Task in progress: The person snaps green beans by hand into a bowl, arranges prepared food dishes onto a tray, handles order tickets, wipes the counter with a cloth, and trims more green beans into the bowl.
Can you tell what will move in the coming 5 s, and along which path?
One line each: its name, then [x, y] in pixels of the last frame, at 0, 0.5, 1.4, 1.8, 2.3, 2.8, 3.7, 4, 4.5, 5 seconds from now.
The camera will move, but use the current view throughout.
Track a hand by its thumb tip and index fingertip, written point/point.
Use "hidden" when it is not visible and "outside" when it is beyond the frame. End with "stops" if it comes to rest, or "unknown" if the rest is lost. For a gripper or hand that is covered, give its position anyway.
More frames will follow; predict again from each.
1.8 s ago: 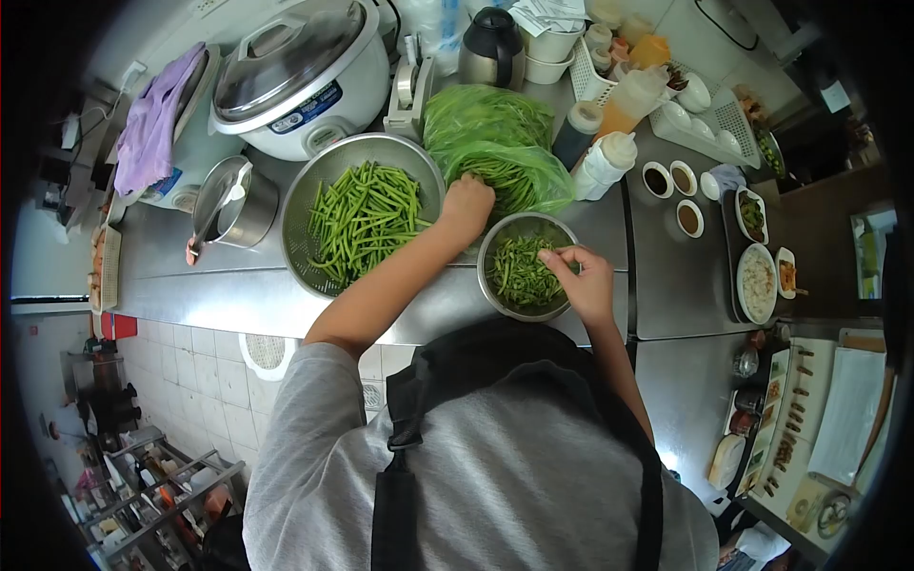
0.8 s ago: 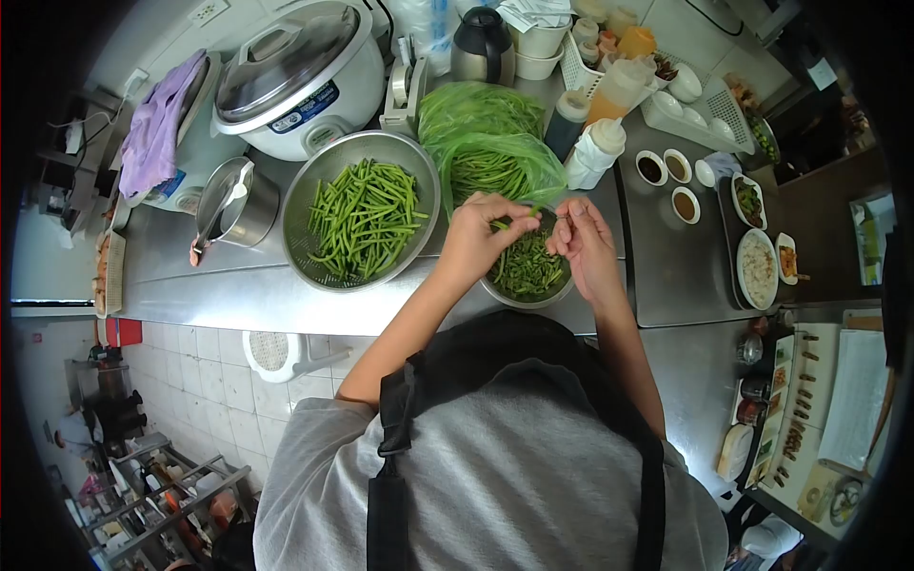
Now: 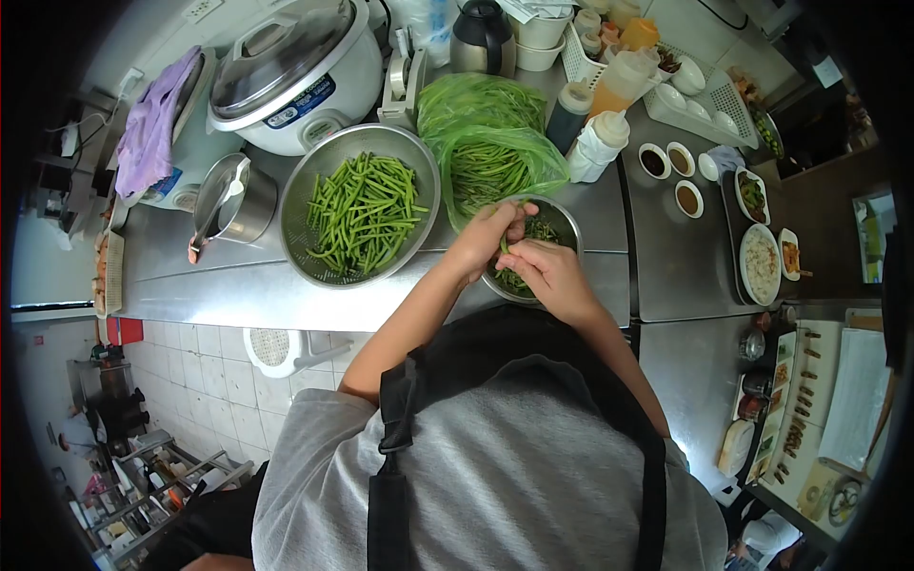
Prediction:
green bean: hidden hidden hidden hidden hidden hidden [496, 178] [516, 229] [544, 257] [518, 256]
left hand: [520, 209]/[532, 215] [514, 199]/[530, 199] [410, 176]/[403, 158] [484, 184]/[484, 179] [533, 216]/[534, 216] [469, 195]/[479, 195] [491, 166]/[499, 161] [532, 195]/[533, 198] [544, 268]/[553, 257] [500, 252]/[508, 241]
right hand: [510, 262]/[509, 263] [546, 247]/[540, 242] [546, 235]/[549, 232] [554, 243]/[557, 249] [535, 234]/[532, 225] [547, 252]/[544, 233] [532, 219]/[533, 200] [530, 229]/[525, 225] [553, 250]/[549, 250] [534, 275]/[529, 273]

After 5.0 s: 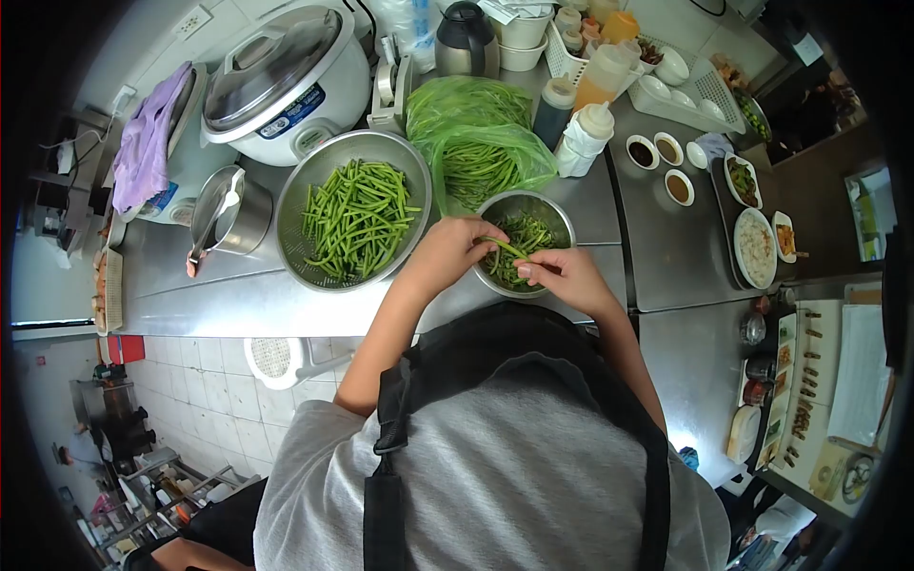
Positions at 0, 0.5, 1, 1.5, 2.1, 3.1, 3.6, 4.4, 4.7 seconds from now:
green bean: [510, 250] [528, 228] [508, 225] [521, 244] hidden hidden hidden hidden hidden
green bean: hidden hidden hidden hidden hidden [499, 173] [517, 212] [538, 240] [535, 231]
left hand: [492, 247]/[499, 236] [523, 251]/[520, 241] [510, 212]/[498, 187] [519, 258]/[529, 232] [415, 178]/[422, 149] [496, 177]/[495, 166] [531, 194]/[537, 188] [528, 243]/[532, 228] [532, 244]/[536, 233]
right hand: [527, 268]/[522, 267] [567, 219]/[553, 213] [517, 256]/[516, 265] [524, 243]/[521, 259] [521, 251]/[515, 244] [543, 212]/[539, 202] [546, 191]/[543, 183] [546, 254]/[552, 261] [555, 227]/[549, 232]

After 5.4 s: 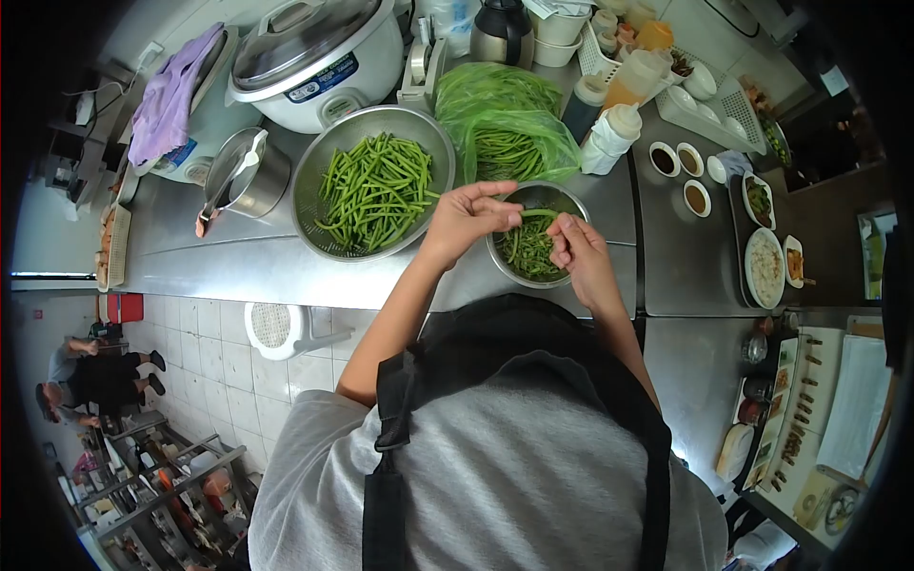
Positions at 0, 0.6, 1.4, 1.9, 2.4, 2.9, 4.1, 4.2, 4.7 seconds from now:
small steel bowl of bean trimmings: [538, 236] [538, 236] [572, 239] stops
green bean: hidden hidden hidden [507, 170] [521, 184] [554, 190] [578, 221] [586, 221] [563, 213]
left hand: [512, 218]/[513, 185] [380, 165]/[372, 142] [524, 185]/[514, 178] [505, 170]/[505, 164] [506, 176]/[513, 173] [543, 198]/[547, 184] [564, 231]/[569, 216] [573, 237]/[572, 226] [572, 196]/[565, 194]
right hand: [565, 217]/[549, 233] [552, 230]/[543, 213] [569, 239]/[576, 212] [556, 202]/[561, 177] [562, 214]/[564, 190] [573, 211]/[579, 209] [592, 219]/[589, 231] [608, 211]/[597, 218] [566, 234]/[548, 242]

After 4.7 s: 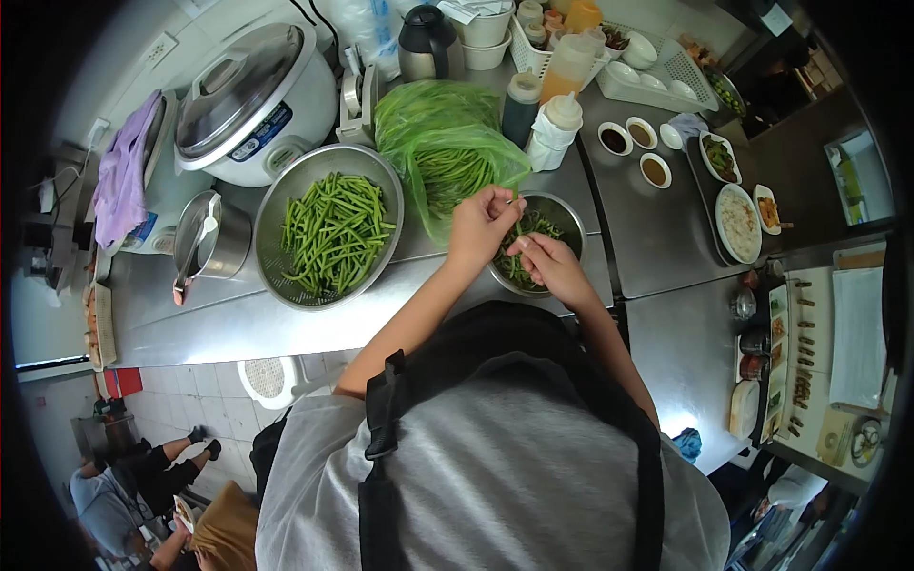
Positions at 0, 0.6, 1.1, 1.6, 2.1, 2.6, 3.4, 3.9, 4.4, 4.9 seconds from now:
green bean: hidden hidden hidden hidden [470, 221] [505, 231] [462, 202] hidden hidden hidden
left hand: [521, 203]/[514, 202] [423, 184]/[438, 188] [427, 174]/[424, 173] [468, 197]/[465, 191] [449, 222]/[456, 207] [494, 245]/[492, 232] [460, 199]/[470, 194] [471, 205]/[461, 197] [470, 208]/[465, 200] [493, 216]/[497, 202]
right hand: [522, 242]/[507, 254] [535, 249]/[533, 251] [544, 221]/[538, 212] [551, 228]/[555, 222] [495, 236]/[498, 231] [528, 218]/[518, 244] [553, 212]/[534, 216] [540, 228]/[547, 235] [532, 225]/[534, 223] [516, 209]/[518, 220]

